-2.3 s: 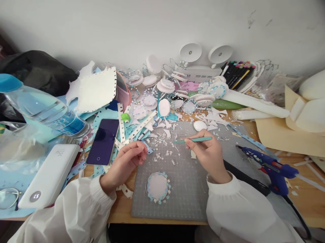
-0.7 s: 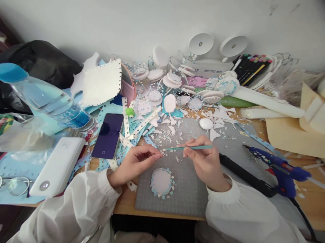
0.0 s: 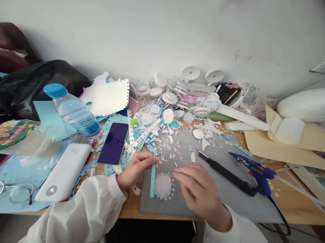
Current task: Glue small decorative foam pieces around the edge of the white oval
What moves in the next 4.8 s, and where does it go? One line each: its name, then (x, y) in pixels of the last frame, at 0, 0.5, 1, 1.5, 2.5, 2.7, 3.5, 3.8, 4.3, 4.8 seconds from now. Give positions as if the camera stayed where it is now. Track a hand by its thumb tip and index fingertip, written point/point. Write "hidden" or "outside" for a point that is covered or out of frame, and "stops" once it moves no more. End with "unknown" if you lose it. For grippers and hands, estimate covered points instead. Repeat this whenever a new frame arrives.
teal tweezers: (153, 175) (145, 177) (146, 177) (150, 177) stops
blue hot glue gun: (256, 168) (269, 165) (282, 163) (193, 152) (193, 156) (192, 156) (194, 155) (216, 149) (255, 167) (253, 165)
left hand: (158, 157)/(156, 169) (159, 161)/(151, 173) (160, 162)/(151, 174) (162, 164)/(154, 174) (164, 166)/(154, 175) (164, 166)/(154, 176) (163, 167)/(154, 176) (161, 166)/(155, 176) (160, 164)/(157, 174) (160, 160)/(159, 171)

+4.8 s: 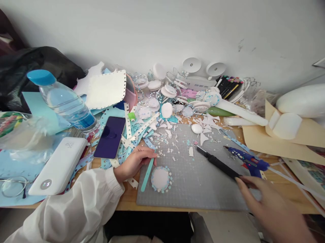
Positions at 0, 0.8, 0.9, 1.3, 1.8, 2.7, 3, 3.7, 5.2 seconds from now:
teal tweezers: (149, 172) (170, 162) (183, 153) (180, 144) (178, 149) (175, 150) (174, 150) (182, 142) (180, 142)
tiny decorative foam piece: hidden hidden hidden (167, 155) (167, 164) (165, 164) (165, 166) hidden hidden
left hand: (158, 155)/(156, 166) (157, 147)/(152, 163) (158, 148)/(158, 163) (161, 160)/(156, 167) (160, 166)/(155, 171) (160, 166)/(155, 171) (159, 167)/(155, 172) (161, 165)/(157, 171) (160, 153)/(159, 160)
right hand: (228, 178)/(229, 175) (168, 157)/(159, 155) (175, 151)/(170, 149) (177, 145)/(177, 146) (174, 151)/(174, 152) (171, 153)/(171, 154) (170, 152)/(170, 154) (180, 143)/(178, 144) (173, 141)/(176, 143)

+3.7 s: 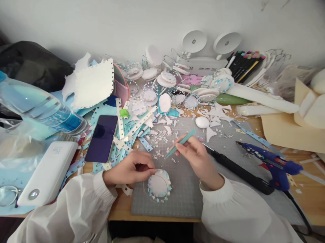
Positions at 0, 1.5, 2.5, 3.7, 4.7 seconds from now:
teal tweezers: (180, 143) (179, 143) (200, 137) (178, 153) (177, 153)
left hand: (157, 172)/(152, 178) (154, 157)/(154, 165) (149, 152)/(148, 155) stops
right hand: (177, 145)/(176, 145) (169, 142)/(174, 144) (195, 135)/(202, 139) (169, 153)/(174, 154) (169, 154)/(176, 154)

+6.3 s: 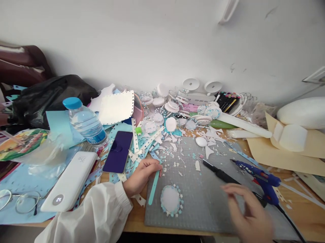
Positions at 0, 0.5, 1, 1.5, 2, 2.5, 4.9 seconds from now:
blue hot glue gun: (259, 176) (260, 177) (229, 166) (196, 155) (194, 159) (194, 160) (256, 171)
left hand: (163, 165)/(159, 178) (163, 167)/(159, 179) (164, 168)/(158, 179) (164, 169)/(158, 180) (167, 173)/(158, 183) (167, 174)/(157, 183) (165, 168)/(164, 179)
right hand: (230, 196)/(226, 193) (262, 188)/(269, 193) unknown

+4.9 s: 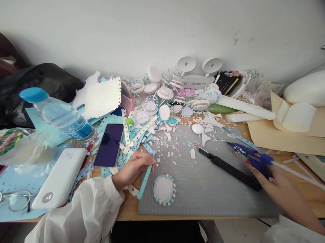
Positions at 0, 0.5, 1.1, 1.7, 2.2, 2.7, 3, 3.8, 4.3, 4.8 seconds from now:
teal tweezers: (146, 178) (149, 179) (151, 178) (187, 150) (177, 149) (176, 153) (176, 154) (175, 154) (174, 154) (180, 147)
white oval with blue decorated rim: (164, 189) (164, 189) (164, 189) (164, 189) (164, 189) (163, 184) (163, 184) (164, 185) (164, 183) (165, 182)
tiny decorative foam piece: hidden hidden hidden (168, 153) (167, 164) (168, 170) (167, 171) (167, 172) (166, 171) hidden
left hand: (155, 160)/(154, 172) (155, 160)/(146, 173) (155, 159)/(141, 170) (159, 161)/(157, 173) (162, 174)/(156, 181) (163, 173)/(156, 180) (163, 172)/(156, 178) stops
right hand: (250, 166)/(253, 165) (241, 186)/(241, 177) (177, 169)/(165, 161) (176, 153)/(174, 152) (173, 150)/(174, 151) (173, 155)/(172, 157) (171, 155)/(171, 157) (171, 153)/(172, 156) (168, 155)/(169, 158) (176, 147)/(176, 148)

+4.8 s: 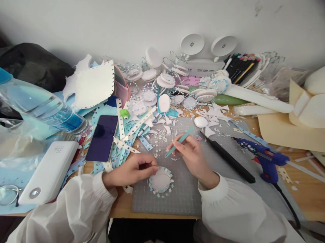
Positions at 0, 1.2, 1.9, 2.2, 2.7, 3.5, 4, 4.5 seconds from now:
teal tweezers: (179, 143) (179, 143) (176, 145) (180, 144) (180, 144) (178, 151) (185, 139) (177, 150)
left hand: (160, 169)/(153, 175) (159, 159)/(159, 171) (159, 160)/(159, 170) (160, 160)/(159, 170) (159, 159)/(159, 170) (154, 149)/(153, 154) (139, 138)/(139, 148) (141, 140)/(136, 147)
right hand: (175, 143)/(175, 144) (169, 141)/(172, 143) (166, 143)/(169, 145) (169, 141)/(173, 144) (169, 144)/(173, 145) (169, 153)/(177, 153) (175, 139)/(181, 141) (168, 148)/(172, 150)

